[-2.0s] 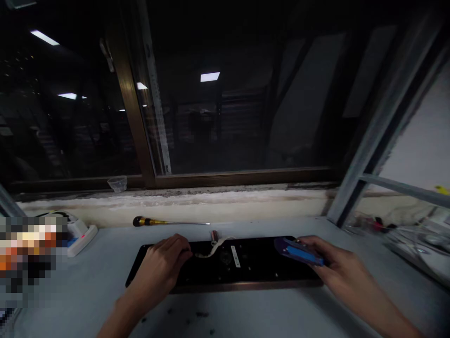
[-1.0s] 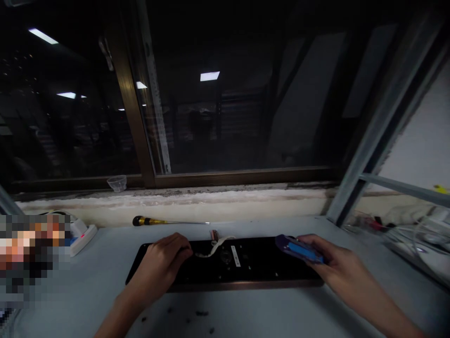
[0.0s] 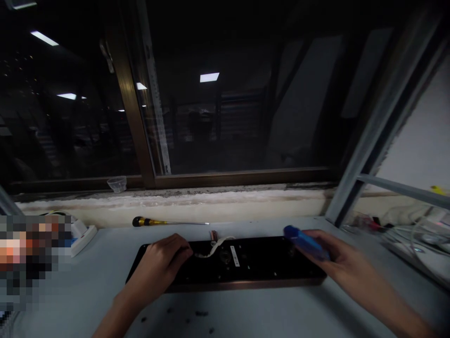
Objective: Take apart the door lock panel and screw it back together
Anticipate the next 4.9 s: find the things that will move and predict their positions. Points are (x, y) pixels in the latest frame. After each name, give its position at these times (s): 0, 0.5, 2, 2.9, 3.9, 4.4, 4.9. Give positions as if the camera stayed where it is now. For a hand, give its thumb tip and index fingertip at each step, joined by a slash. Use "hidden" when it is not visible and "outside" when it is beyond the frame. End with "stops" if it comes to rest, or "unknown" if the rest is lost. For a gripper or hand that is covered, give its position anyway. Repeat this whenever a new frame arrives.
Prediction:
blue-handled screwdriver: (304, 243) (370, 189) (291, 183) (260, 187) (265, 190) (265, 188) (269, 190)
left hand: (189, 248)/(190, 255) (165, 255)/(171, 244) (150, 248)/(151, 240) stops
right hand: (302, 247)/(299, 241) (332, 163)/(312, 172) (269, 175)/(259, 184) (248, 195)/(254, 198) (264, 195)/(268, 182) (251, 198)/(256, 196) (254, 203)/(256, 201)

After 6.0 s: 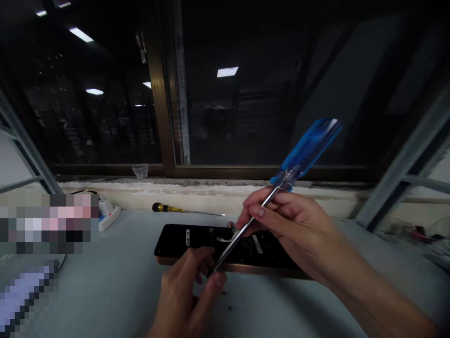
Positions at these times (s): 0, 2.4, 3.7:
blue-handled screwdriver: (276, 190) outside outside
black lock back plate: (247, 248) (258, 250) (255, 243)
left hand: (217, 272)/(216, 256) (216, 239)/(210, 222) (217, 229)/(225, 224)
right hand: (253, 209)/(246, 209) (312, 237)/(304, 225) (315, 229)/(306, 231)

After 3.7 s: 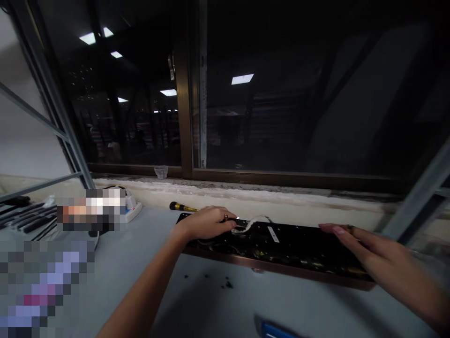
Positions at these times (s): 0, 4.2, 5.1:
copper-edged lock panel body: (271, 257) (271, 257) (264, 247)

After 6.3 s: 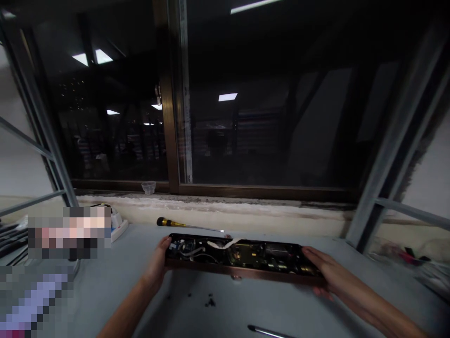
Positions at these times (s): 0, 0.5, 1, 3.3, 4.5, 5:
copper-edged lock panel body: (243, 259) (232, 244) (233, 244) (235, 240) (234, 240) (233, 244)
left hand: (172, 239)/(175, 235) (177, 226)/(182, 226) (177, 225)/(181, 226) (175, 229)/(178, 226) stops
right hand: (294, 251)/(291, 249) (285, 236)/(280, 237) (267, 233)/(264, 231) (296, 327)/(290, 322) unknown

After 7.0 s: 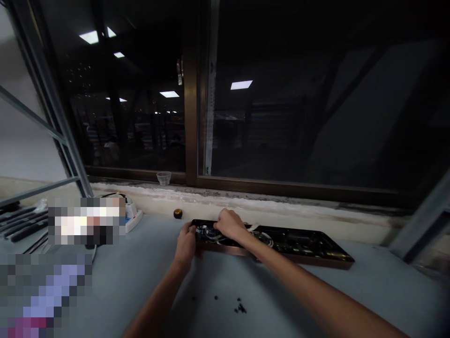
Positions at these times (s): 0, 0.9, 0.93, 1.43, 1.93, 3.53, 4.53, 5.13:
copper-edged lock panel body: (266, 246) (264, 245) (263, 245) (257, 239) (260, 238) (267, 244) stops
white ribbon cable: (252, 228) (293, 242) (295, 243) (354, 262) outside hidden hidden hidden
left hand: (195, 227)/(197, 222) (196, 228)/(198, 226) (196, 228)/(198, 226) (196, 224)/(198, 222) (197, 220)/(194, 215) (195, 247)/(199, 245) (231, 231)/(226, 236) (230, 232)/(226, 238)
right hand: (214, 225)/(217, 220) (217, 200)/(220, 199) (217, 199)/(220, 199) (245, 281)/(264, 297) (323, 292)/outside (395, 289)/(377, 282) (369, 257)/(354, 259) (362, 258)/(350, 256)

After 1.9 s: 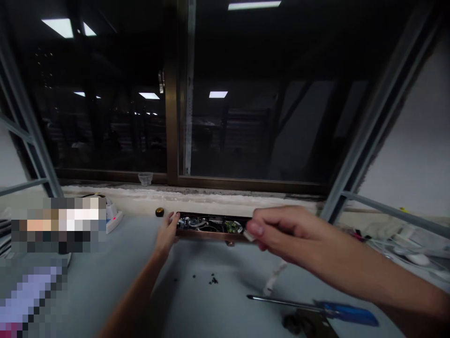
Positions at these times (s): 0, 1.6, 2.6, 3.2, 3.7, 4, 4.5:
left hand: (178, 214)/(175, 211) (176, 233)/(179, 232) (207, 222)/(203, 226) (206, 222)/(203, 228) (209, 223)/(203, 228) (209, 223)/(204, 228) (209, 210)/(204, 220)
right hand: (245, 228)/(264, 256) (305, 243)/(299, 242) (299, 228)/(293, 232) (295, 230)/(290, 231) (285, 226)/(279, 223) stops

